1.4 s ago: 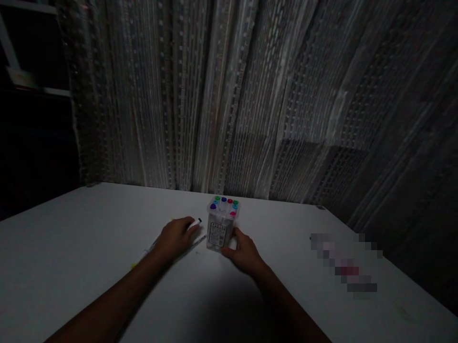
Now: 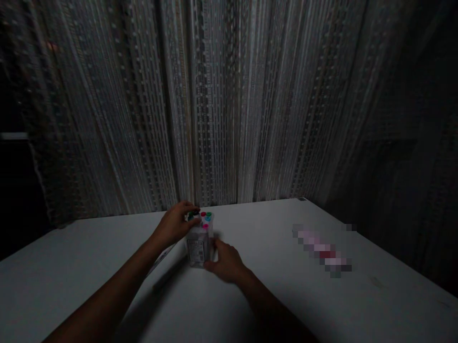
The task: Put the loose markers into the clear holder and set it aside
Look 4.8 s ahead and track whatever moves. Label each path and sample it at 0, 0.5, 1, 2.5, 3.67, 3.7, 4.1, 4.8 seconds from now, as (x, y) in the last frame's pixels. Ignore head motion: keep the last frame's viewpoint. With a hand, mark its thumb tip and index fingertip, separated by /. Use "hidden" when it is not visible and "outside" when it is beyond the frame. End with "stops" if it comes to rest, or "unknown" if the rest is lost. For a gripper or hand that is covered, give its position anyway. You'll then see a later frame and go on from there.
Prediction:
white marker with yellow caps: (170, 273) (170, 273) (176, 258) (168, 207) (190, 208) (191, 208) (192, 205) (195, 205)
left hand: (200, 217)/(200, 211) (174, 227)/(174, 220) (178, 260)/(180, 261) (166, 218)/(166, 207) (192, 201)/(190, 190) (193, 201)/(192, 190) (196, 197)/(194, 189) (200, 194)/(200, 194)

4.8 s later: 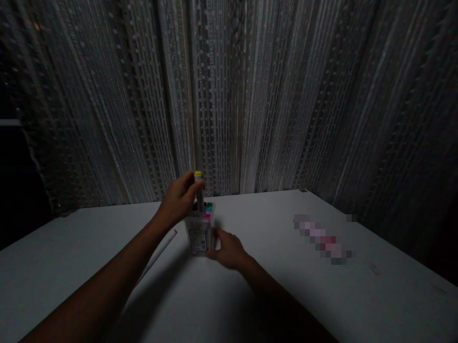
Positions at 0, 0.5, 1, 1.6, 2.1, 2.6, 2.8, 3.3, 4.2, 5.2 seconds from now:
white marker with yellow caps: (200, 193) (200, 197) (205, 207) (202, 211) (200, 214) stops
white marker with orange caps: (155, 258) (155, 258) (155, 258) (155, 258) (155, 258) (155, 258) (157, 248) (164, 234) (160, 248) (163, 215)
left hand: (204, 181)/(204, 182) (207, 188)/(203, 190) (209, 207)/(209, 203) (205, 206)/(207, 206) (170, 218)/(171, 216) (166, 232)/(164, 232) (170, 240)/(169, 239) (171, 233)/(172, 225) (169, 228)/(168, 213) unknown

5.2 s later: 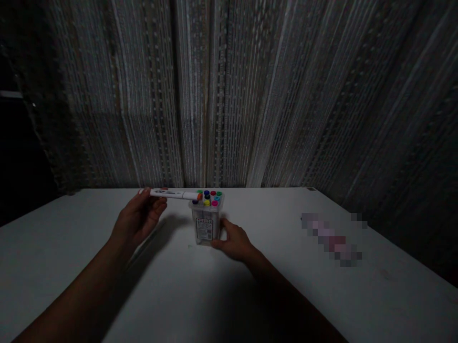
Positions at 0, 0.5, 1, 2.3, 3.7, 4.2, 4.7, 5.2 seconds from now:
clear plastic marker holder: (207, 218) (207, 218) (207, 218) (207, 218) (207, 218) (207, 218) (204, 221) (200, 224)
white marker with black caps: (207, 197) (207, 197) (207, 197) (207, 197) (207, 197) (207, 197) (205, 200) (201, 205)
white marker with yellow caps: (207, 203) (207, 203) (207, 203) (207, 203) (207, 203) (207, 203) (203, 207) (198, 212)
white marker with orange caps: (174, 203) (178, 181) (203, 189) (202, 203) (202, 203) (202, 203) (198, 208) (194, 212)
white marker with yellow caps: hidden (149, 245) (149, 245) hidden (174, 186) (193, 179) (200, 196) (193, 202)
right hand: (210, 243)/(215, 223) (211, 243)/(215, 223) (212, 243)/(215, 223) (211, 244)/(216, 225) (210, 244)/(216, 224) (210, 244)/(216, 224) (208, 248)/(214, 226) (204, 250)/(211, 228)

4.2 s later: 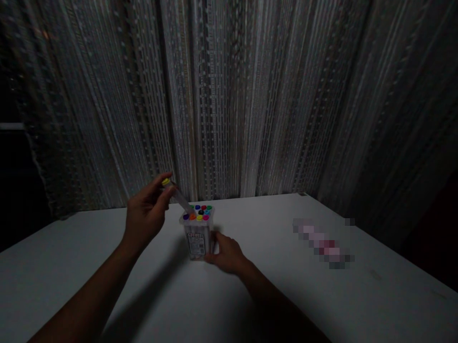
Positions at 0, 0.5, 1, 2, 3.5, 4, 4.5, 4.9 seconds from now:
clear plastic marker holder: (198, 233) (196, 234) (191, 238) (185, 236) (259, 189) stops
white marker with black caps: (201, 212) (198, 214) (194, 219) hidden hidden hidden hidden hidden
white marker with yellow caps: (200, 218) (194, 221) (190, 226) hidden hidden hidden hidden hidden
white marker with orange caps: (192, 217) (189, 222) (185, 227) hidden hidden hidden hidden hidden
white marker with yellow caps: (178, 196) (189, 210) (182, 217) hidden hidden hidden hidden hidden
left hand: (174, 187)/(172, 174) (192, 210)/(189, 199) (180, 219)/(179, 207) (186, 233)/(165, 212) (206, 259)/(206, 240) (204, 255)/(204, 238) (200, 233)/(201, 233) (202, 243)/(199, 248)
right hand: (203, 257)/(208, 237) (200, 261)/(206, 239) (196, 264)/(204, 241) (186, 270)/(200, 244) (250, 199)/(263, 196) (252, 208)/(265, 203) (202, 239)/(201, 241) (200, 246)/(199, 246)

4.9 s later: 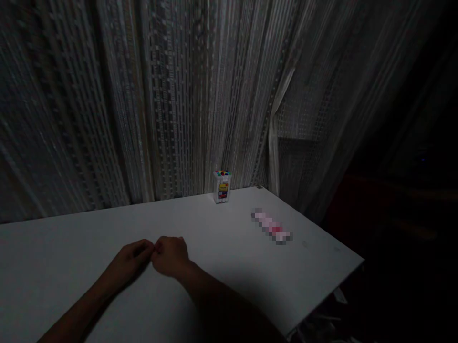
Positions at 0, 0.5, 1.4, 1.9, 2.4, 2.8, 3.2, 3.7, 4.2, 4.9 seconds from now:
left hand: (157, 247)/(154, 252) (163, 241)/(157, 250) (160, 246)/(162, 249) (161, 236)/(159, 243) (159, 246)/(157, 252) (152, 250)/(153, 252) (150, 253)/(151, 253) (150, 253)/(153, 254) (146, 255)/(150, 255) (146, 255)/(149, 258)
right hand: (154, 250)/(154, 250) (147, 257)/(152, 249) (157, 252)/(154, 248) (151, 248)/(153, 243) (151, 252)/(152, 251) (149, 256)/(151, 257) (148, 258)/(150, 258) (148, 257)/(148, 257) (145, 260)/(147, 258) (144, 260)/(147, 261)

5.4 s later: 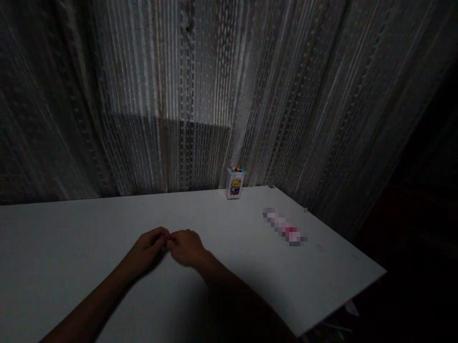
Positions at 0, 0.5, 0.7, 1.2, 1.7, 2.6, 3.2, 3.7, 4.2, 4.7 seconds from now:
left hand: (170, 236)/(169, 241) (173, 234)/(172, 241) (174, 231)/(173, 238) (169, 231)/(164, 240) (172, 233)/(169, 240) (171, 236)/(172, 235) (170, 234)/(171, 236) (169, 234)/(169, 233) (167, 234)/(167, 230) (169, 233)/(170, 235)

